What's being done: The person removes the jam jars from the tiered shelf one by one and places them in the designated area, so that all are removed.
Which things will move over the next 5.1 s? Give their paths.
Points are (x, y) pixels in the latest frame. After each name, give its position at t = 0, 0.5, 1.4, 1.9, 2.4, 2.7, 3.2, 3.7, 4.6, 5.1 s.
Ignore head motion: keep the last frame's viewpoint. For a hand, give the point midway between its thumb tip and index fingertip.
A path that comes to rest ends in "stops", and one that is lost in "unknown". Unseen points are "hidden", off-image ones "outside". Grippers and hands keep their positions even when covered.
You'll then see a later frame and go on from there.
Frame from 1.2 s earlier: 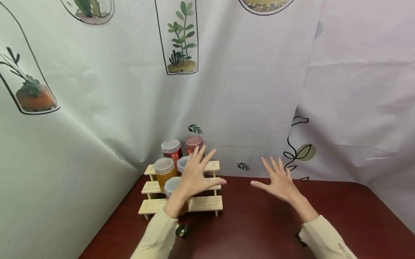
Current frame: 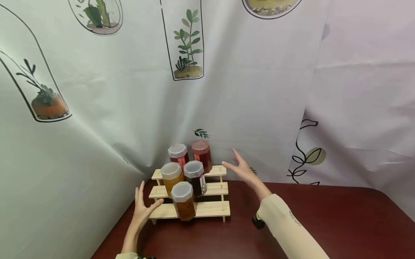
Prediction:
red jam jar with pinkish lid: (202, 155) (202, 155) (201, 155) (201, 154) (201, 155) (202, 156) (208, 158) (224, 152) (256, 167) (260, 178)
left hand: (146, 193) (152, 195) (152, 203) (149, 203) (150, 201) stops
right hand: (226, 156) (211, 147) (197, 149) (197, 151) (197, 151) (197, 151) (205, 150) (223, 144) (257, 159) (259, 171)

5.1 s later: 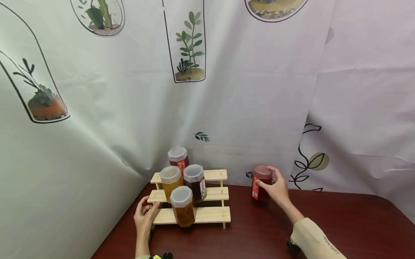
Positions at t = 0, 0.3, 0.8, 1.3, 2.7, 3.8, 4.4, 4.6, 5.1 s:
red jam jar with white lid: (179, 158) (179, 158) (179, 158) (179, 158) (179, 158) (179, 159) (182, 159) (183, 154) (213, 137)
right hand: (261, 175) (260, 181) (261, 181) (251, 167) (176, 146) (172, 154) (177, 152) (181, 145) (214, 125)

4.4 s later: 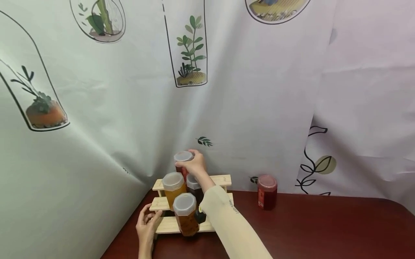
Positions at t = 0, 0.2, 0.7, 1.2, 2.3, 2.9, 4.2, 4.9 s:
red jam jar with white lid: (184, 163) (185, 159) (216, 141) (269, 154) (289, 194) stops
right hand: (179, 156) (183, 150) (216, 128) (270, 142) (291, 183) (292, 183) (233, 169) (200, 179)

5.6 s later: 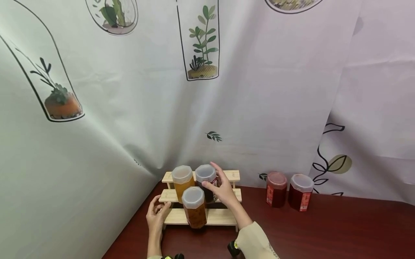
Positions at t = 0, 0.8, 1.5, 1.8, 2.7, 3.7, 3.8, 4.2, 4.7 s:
dark purple jam jar: (207, 183) (212, 183) (242, 186) (258, 189) (276, 205) stops
right hand: (204, 174) (209, 175) (240, 178) (258, 182) (276, 196) (277, 197) (277, 197) (281, 191) (285, 185)

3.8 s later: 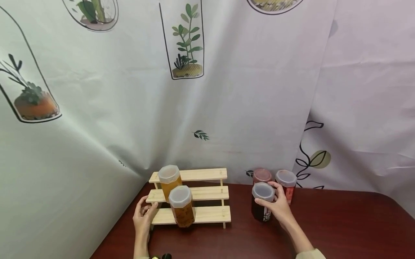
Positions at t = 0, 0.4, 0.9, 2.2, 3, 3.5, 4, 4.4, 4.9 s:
right hand: (262, 193) (266, 188) (269, 181) (182, 175) (168, 175) (166, 178) (168, 177) (171, 174) (173, 170)

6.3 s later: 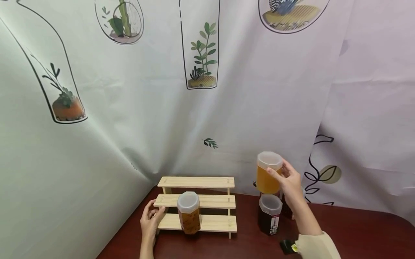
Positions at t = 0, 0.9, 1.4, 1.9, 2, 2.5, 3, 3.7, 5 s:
yellow jam jar: (268, 173) (308, 208) (303, 220) (297, 218) stops
right hand: (273, 163) (315, 198) (305, 208) (300, 213) (301, 213) (301, 198) (266, 181) (208, 190) (186, 203)

